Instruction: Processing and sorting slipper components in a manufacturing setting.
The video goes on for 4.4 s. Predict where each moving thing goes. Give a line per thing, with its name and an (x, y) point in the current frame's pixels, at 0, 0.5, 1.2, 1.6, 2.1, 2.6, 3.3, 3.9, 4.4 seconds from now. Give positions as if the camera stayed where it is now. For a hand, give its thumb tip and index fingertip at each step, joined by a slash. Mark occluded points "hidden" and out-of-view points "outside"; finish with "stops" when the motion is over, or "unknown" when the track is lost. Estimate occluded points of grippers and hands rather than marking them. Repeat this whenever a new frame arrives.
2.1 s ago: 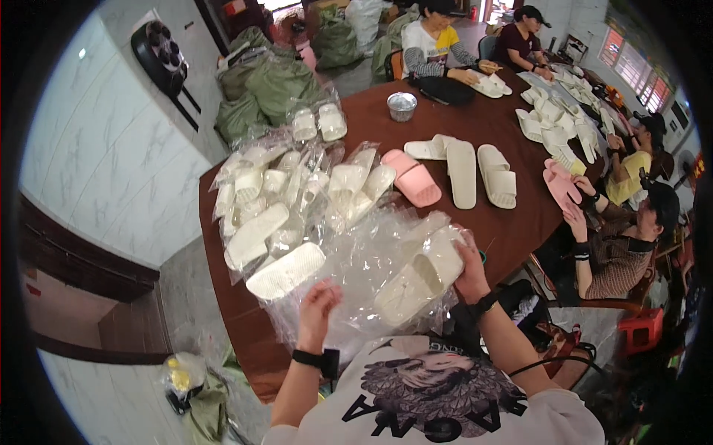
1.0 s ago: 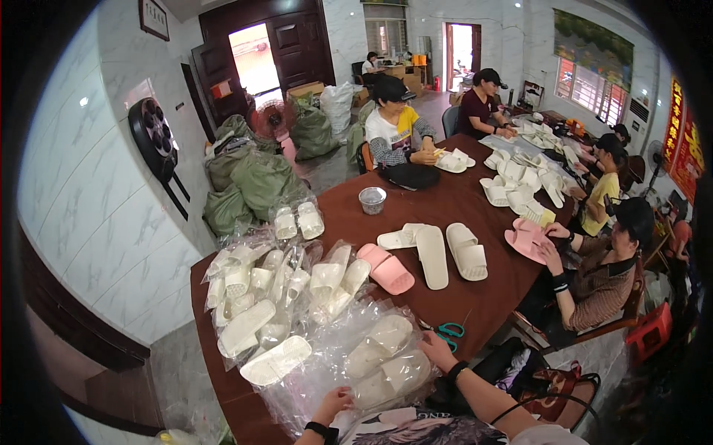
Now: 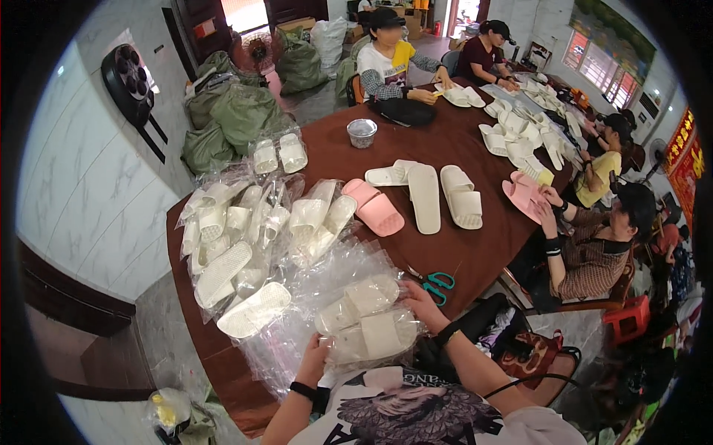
pair of white slippers: (367, 320) (360, 321) (342, 330) (305, 341) (291, 340) (205, 312) (467, 159) stops
clear plastic bag: (367, 318) (360, 321) (356, 323) (344, 327) (350, 325) (334, 317) (342, 316) (344, 317) hidden
left hand: (331, 340)/(330, 331) (326, 334)/(322, 322) (307, 340)/(302, 329) (272, 351)/(268, 346) (266, 354)/(269, 348) (162, 328)/(162, 323) (368, 289)/(372, 269) (342, 353)/(328, 323) (277, 269)/(266, 263)
right hand: (402, 304)/(397, 286) (402, 308)/(395, 289) (399, 299)/(395, 291) (396, 297)/(392, 292) (402, 291)/(400, 287) (396, 294)/(398, 291) (392, 297)/(391, 294) (387, 319)/(374, 300) (386, 322)/(374, 302)

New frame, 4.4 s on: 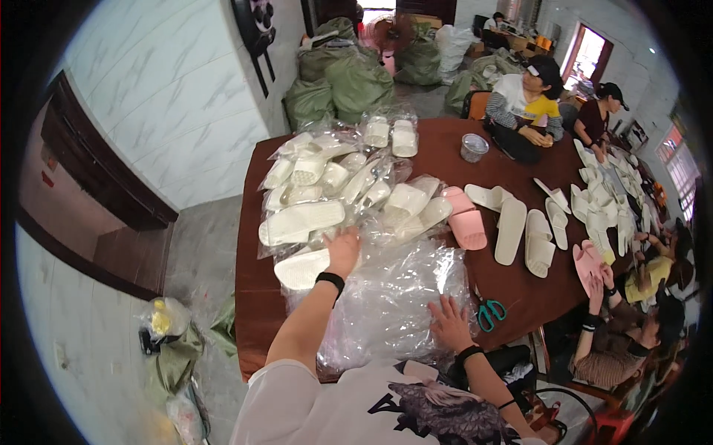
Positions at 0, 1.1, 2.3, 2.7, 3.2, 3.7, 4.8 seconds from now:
pair of white slippers: (306, 245) (440, 294) (427, 297) (429, 291) (434, 292) (415, 305) (407, 309)
clear plastic bag: (306, 245) (433, 293) (418, 298) (415, 290) (422, 287) (411, 296) (413, 299)
left hand: (360, 237)/(353, 226) (380, 306)/(374, 301) (360, 308)/(377, 308) (405, 318)/(416, 293) (419, 301)/(424, 285) (391, 312)/(398, 301) (383, 321)/(391, 313)
right hand: (433, 327)/(432, 304) (432, 328)/(433, 313) (431, 327)/(431, 312) (427, 330)/(427, 316) (427, 326)/(426, 311) (429, 326)/(433, 301) (446, 294)/(446, 287)

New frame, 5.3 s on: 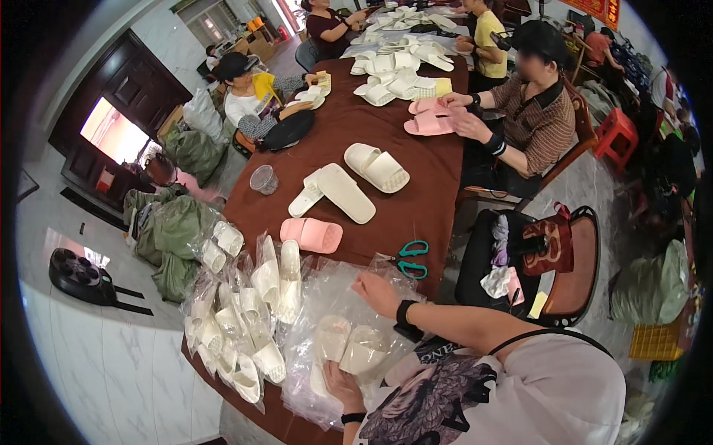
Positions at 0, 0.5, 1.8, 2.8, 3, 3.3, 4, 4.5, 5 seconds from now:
pair of white slippers: (348, 348) (336, 353) (328, 189) (343, 215) stops
pair of white slippers: (278, 278) (278, 278) (278, 278) (256, 290) (288, 276) (316, 309) (316, 309) (296, 329) (303, 324)
clear plastic bag: (278, 281) (278, 281) (278, 281) (255, 286) (294, 285) (324, 311) (328, 305) (234, 255) (280, 329)
left hand: (343, 368)/(337, 360) (330, 374)/(326, 368) (309, 224)/(293, 208) (234, 298)/(241, 295) (290, 330)/(290, 325) (330, 364)/(315, 359) (384, 366)/(374, 356) (358, 362)/(359, 357) (305, 355)/(310, 340)
right hand: (356, 288)/(361, 283) (368, 286)/(372, 284) (385, 292)/(379, 288) (387, 299)/(379, 291) (387, 297)/(379, 290) (388, 296)/(379, 290) (318, 351)/(302, 352) (257, 216)/(249, 207) (325, 310)/(308, 305)

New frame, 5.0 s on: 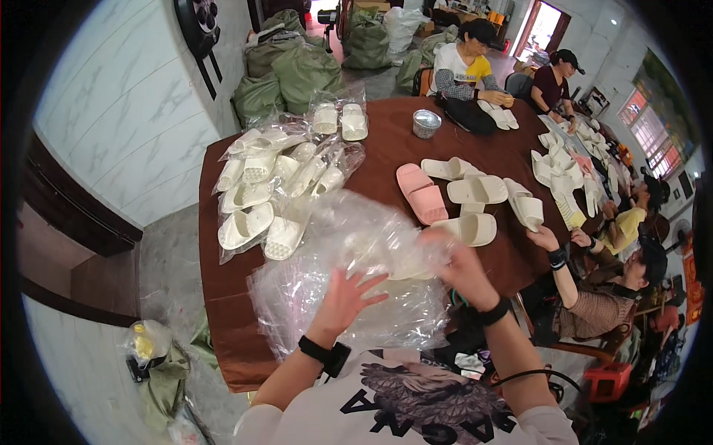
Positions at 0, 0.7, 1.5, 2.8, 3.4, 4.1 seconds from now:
pair of white slippers: (399, 254) (460, 178) (508, 176) stops
clear plastic bag: (373, 236) (320, 278) (318, 252) (361, 287) stops
left hand: (349, 272)/(365, 266) (303, 298)/(309, 291) (314, 292)/(311, 277) (306, 318)/(304, 311) (322, 347)/(314, 328) (378, 287)/(383, 261)
right hand: (429, 264)/(421, 246) (501, 165)/(490, 154) (379, 313)/(374, 286) (447, 267)/(442, 261) (417, 290)/(422, 269) (421, 295)/(424, 273)

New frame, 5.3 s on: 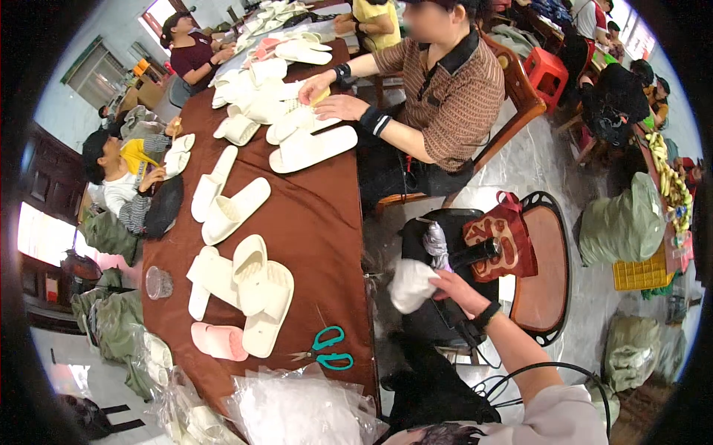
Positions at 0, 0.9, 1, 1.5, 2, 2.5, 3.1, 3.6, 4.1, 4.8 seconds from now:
white tissue: (412, 285) outside hidden outside outside outside outside outside (474, 281) (433, 348)

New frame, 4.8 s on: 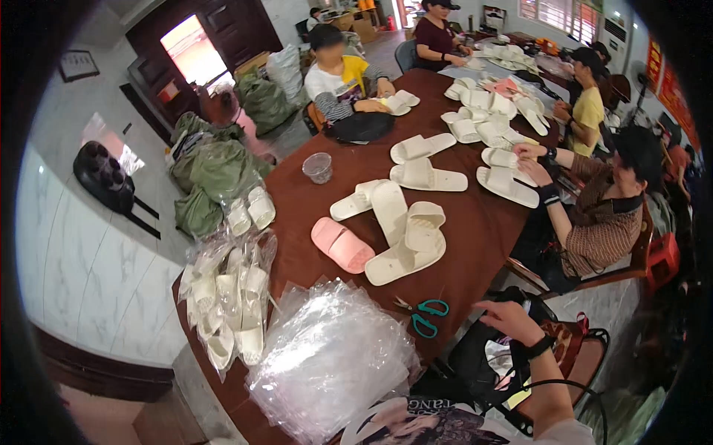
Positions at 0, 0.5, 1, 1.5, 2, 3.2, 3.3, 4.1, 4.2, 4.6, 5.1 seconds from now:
pair of white slippers: (217, 337) (217, 337) (214, 340) (198, 338) (315, 391) (324, 374) (326, 374) (326, 378) (324, 376) (328, 382) (330, 377)
clear plastic bag: (217, 340) (217, 340) (213, 344) (201, 341) (304, 387) (314, 383) (316, 382) (316, 387) (316, 385) (319, 387) (323, 381)
left hand: outside/(309, 443) outside (226, 355)/(210, 356) (184, 361)/(187, 359) (276, 377)/(282, 369) (287, 414)/(288, 411) (288, 416)/(289, 413) (280, 415)/(288, 407) (282, 414)/(291, 403) (286, 414)/(300, 397) (328, 410)/(333, 390)
right hand: (484, 322)/(477, 305) outside/(361, 433) (389, 378)/(369, 361) (385, 373)/(363, 359) (380, 323)/(359, 324) (383, 343)/(373, 333) (385, 343)/(375, 333) (384, 341)/(377, 331) (385, 341)/(376, 331) (376, 339)/(379, 330) (367, 334)/(367, 332)

